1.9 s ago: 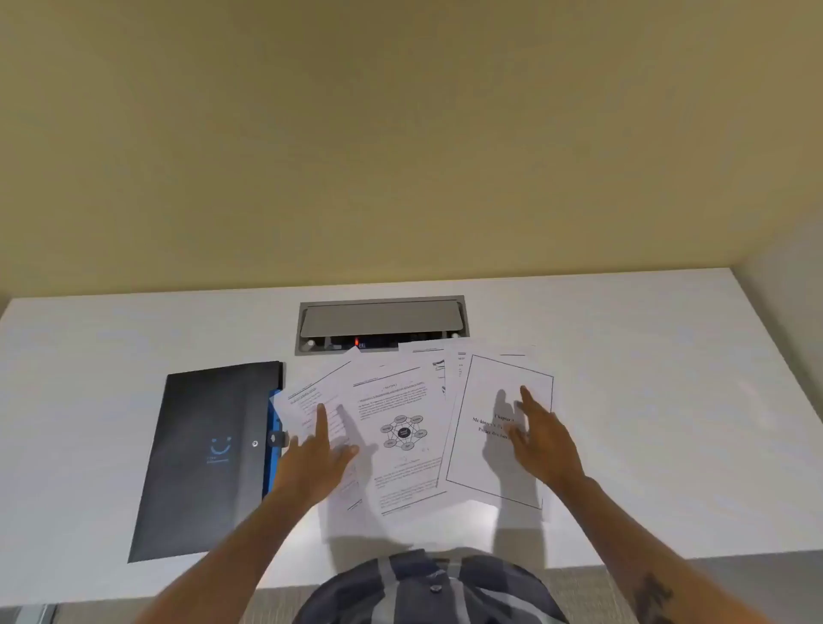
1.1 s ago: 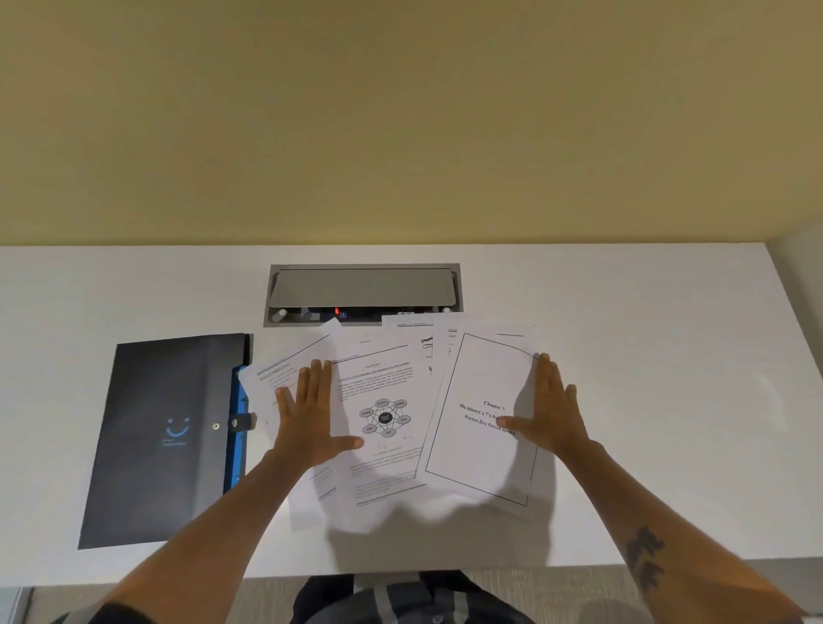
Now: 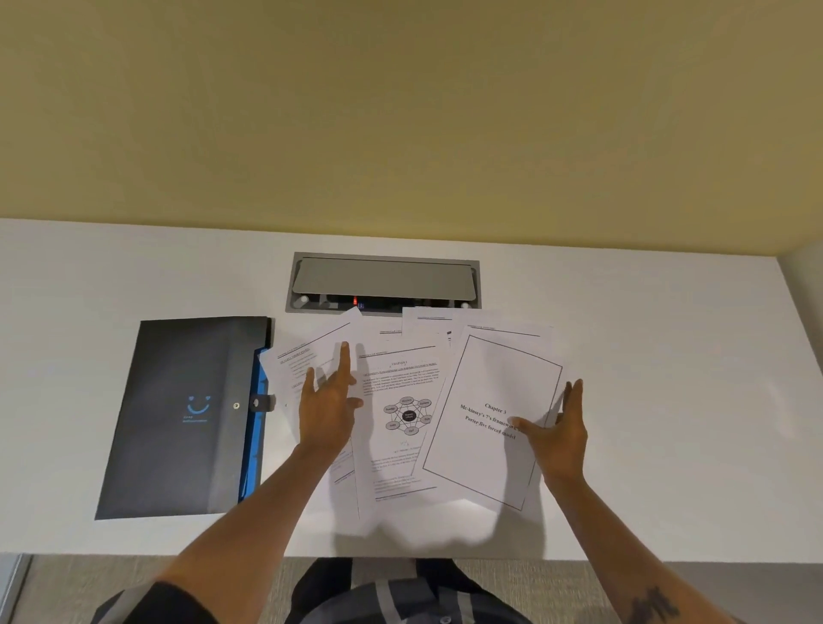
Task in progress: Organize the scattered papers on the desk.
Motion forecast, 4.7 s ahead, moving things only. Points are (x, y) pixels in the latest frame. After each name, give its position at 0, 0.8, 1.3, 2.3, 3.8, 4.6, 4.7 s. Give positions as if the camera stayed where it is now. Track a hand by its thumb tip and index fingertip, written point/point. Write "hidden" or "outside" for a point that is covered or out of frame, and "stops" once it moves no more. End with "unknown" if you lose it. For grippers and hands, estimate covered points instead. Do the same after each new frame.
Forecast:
bordered chapter title sheet: (492, 417) (466, 432) (442, 440) (399, 422) (372, 445) (368, 456) (368, 456)
printed text sheet: (514, 331) (514, 331) (514, 331) (514, 331) (514, 331) (498, 393) (498, 395)
left hand: (363, 397)/(346, 348) (378, 400)/(348, 338) (373, 390)/(350, 341) (357, 399)/(341, 368) (309, 404)/(306, 387) (302, 422)/(301, 406) (302, 422)/(301, 407)
right hand: (508, 423)/(575, 383) (487, 436)/(520, 396) (463, 437)/(478, 413) (418, 426)/(453, 377) (452, 386)/(447, 396) (518, 403)/(545, 338) (521, 404)/(550, 348)

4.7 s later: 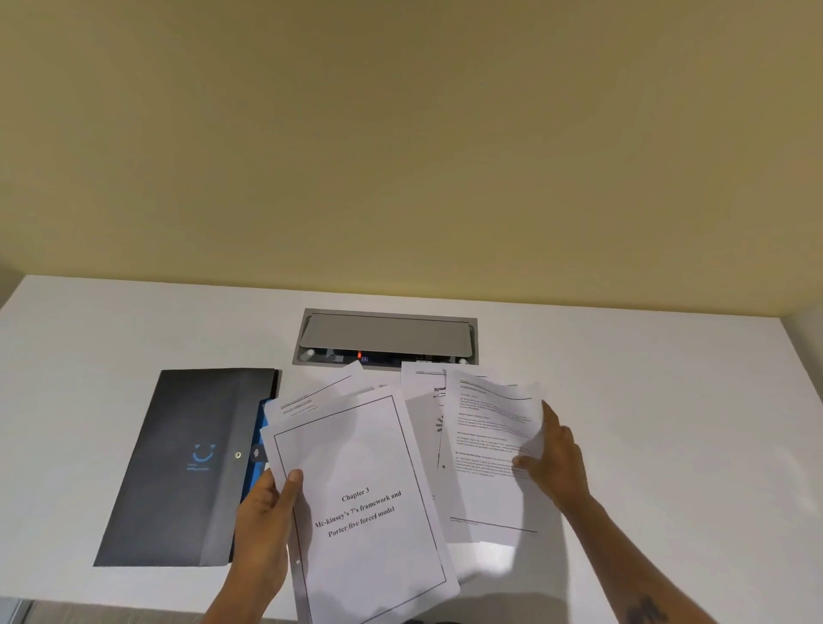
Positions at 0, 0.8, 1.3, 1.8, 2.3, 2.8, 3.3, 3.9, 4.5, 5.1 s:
bordered chapter title sheet: (359, 512) (364, 533) (319, 547) (285, 541) (273, 533) (273, 515) (319, 531) (317, 544) (320, 544) (339, 531)
printed text sheet: (321, 392) (321, 392) (321, 392) (321, 392) (312, 413) (317, 450) hidden hidden hidden hidden
sheet with three logo pictures: (428, 405) (428, 405) (428, 405) (428, 405) (428, 405) (428, 405) (428, 405) (442, 436) (442, 447) (429, 486)
left hand: (295, 474)/(296, 459) (304, 480)/(311, 482) (259, 518)/(262, 515) (222, 522)/(224, 508) (209, 511)/(213, 498) (209, 494)/(217, 491) (264, 494)/(274, 485) (258, 518)/(261, 513) (258, 520)/(259, 511) (280, 501)/(288, 490)
right hand: (516, 463)/(544, 406) (431, 493)/(419, 488) (374, 453)/(377, 454) (349, 445)/(385, 395) (350, 424)/(379, 405) (372, 417)/(376, 406) (352, 482)/(347, 465) (449, 428)/(490, 373) (465, 440)/(491, 400) (443, 464)/(429, 458)

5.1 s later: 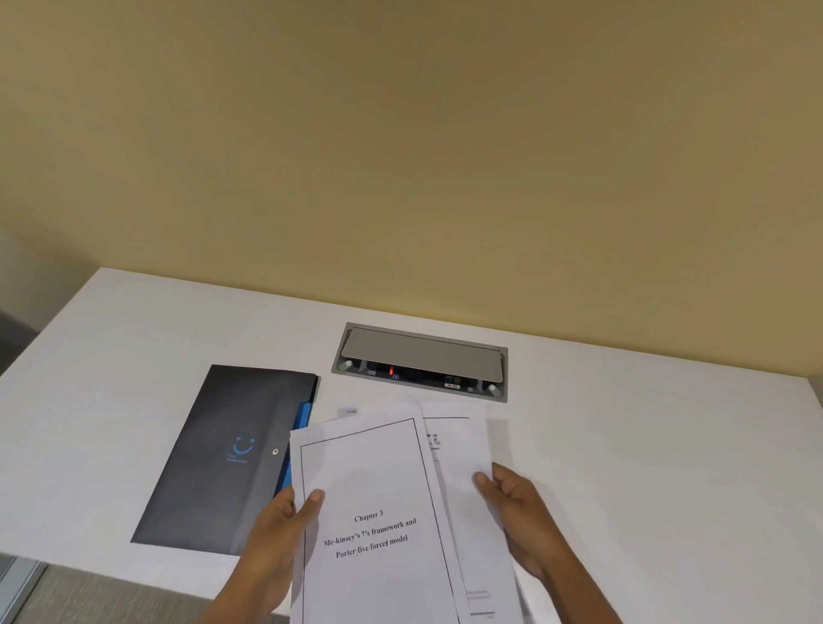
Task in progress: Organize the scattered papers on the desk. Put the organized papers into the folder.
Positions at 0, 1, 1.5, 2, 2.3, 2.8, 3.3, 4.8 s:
bordered chapter title sheet: (372, 531) (332, 565) (336, 544) (357, 534) (349, 543) (307, 564) (303, 566) (396, 453)
sheet with printed table: hidden (440, 466) (444, 491) (439, 494) hidden hidden hidden hidden
sheet with paw-like pictures: (364, 407) (364, 407) (364, 407) (366, 438) (367, 454) (369, 477) (373, 481) hidden
left hand: (320, 495)/(327, 486) (276, 540)/(274, 527) (278, 520)/(281, 507) (302, 499)/(312, 495) (298, 511)/(308, 501) (249, 541)/(249, 526) (245, 544)/(244, 533) (348, 446)/(330, 418)
right hand: (475, 478)/(461, 472) (451, 470)/(480, 404) (472, 488)/(480, 486) (439, 487)/(422, 479) (391, 502)/(379, 493) (392, 472)/(421, 405) (412, 481)/(420, 425) (441, 464)/(448, 437)

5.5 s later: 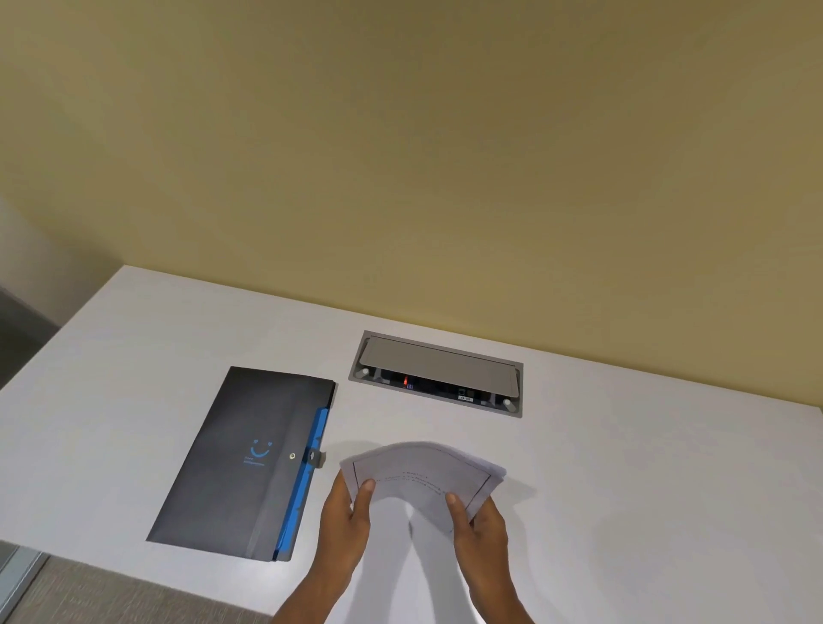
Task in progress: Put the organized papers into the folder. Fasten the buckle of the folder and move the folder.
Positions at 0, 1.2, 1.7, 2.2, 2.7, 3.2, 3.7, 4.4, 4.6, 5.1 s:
black folder with blue smiley: (244, 459) (222, 441) (301, 465) (378, 486) (373, 485) (380, 483) (389, 490) (379, 496) (376, 492) (373, 486)
bordered chapter title sheet: (418, 479) (434, 548) (472, 483) (457, 458) (432, 489) (413, 476) (405, 468) hidden hidden hidden
left hand: (370, 479)/(363, 456) (279, 469)/(266, 426) (311, 475)/(319, 429) (371, 480)/(374, 442) (380, 487)/(375, 450) (380, 491)/(375, 454) (389, 488)/(381, 466) (419, 522)/(414, 477) (412, 530)/(401, 478) (397, 521)/(376, 470)
right hand: (451, 495)/(452, 478) (469, 558)/(468, 549) (515, 497)/(518, 488) (487, 463)/(492, 447) (457, 478)/(465, 460) (420, 462)/(431, 449) (405, 470)/(407, 475) (461, 540)/(458, 527) (472, 544)/(468, 537) (435, 496)/(435, 499)

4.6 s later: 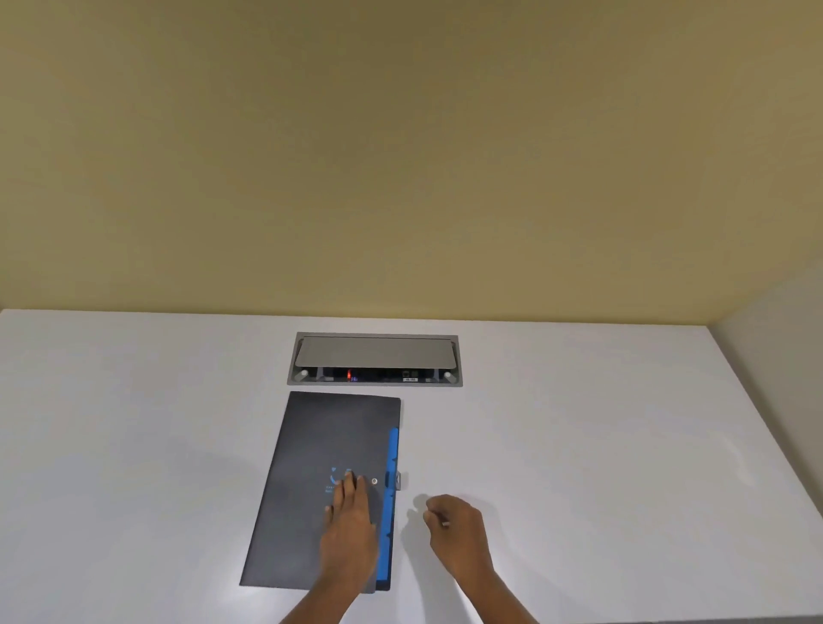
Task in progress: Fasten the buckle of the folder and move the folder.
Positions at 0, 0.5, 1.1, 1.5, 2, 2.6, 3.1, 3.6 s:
black folder with blue smiley: (325, 488) (326, 487) (330, 487) (329, 486) (333, 486) (251, 484) (207, 414) (218, 377)
left hand: (372, 515)/(354, 469) (357, 511)/(329, 467) (353, 520)/(327, 473) (344, 513)/(325, 470) (266, 514)/(252, 493) (186, 498)/(193, 501) (150, 429)/(152, 444) (177, 388)/(180, 385)
right hand: (429, 513)/(426, 508) (390, 478)/(390, 481) (386, 474)/(387, 476) (379, 473)/(381, 463) (382, 506)/(402, 495) (304, 508)/(308, 497) (243, 440)/(255, 423) (241, 412)/(270, 389)

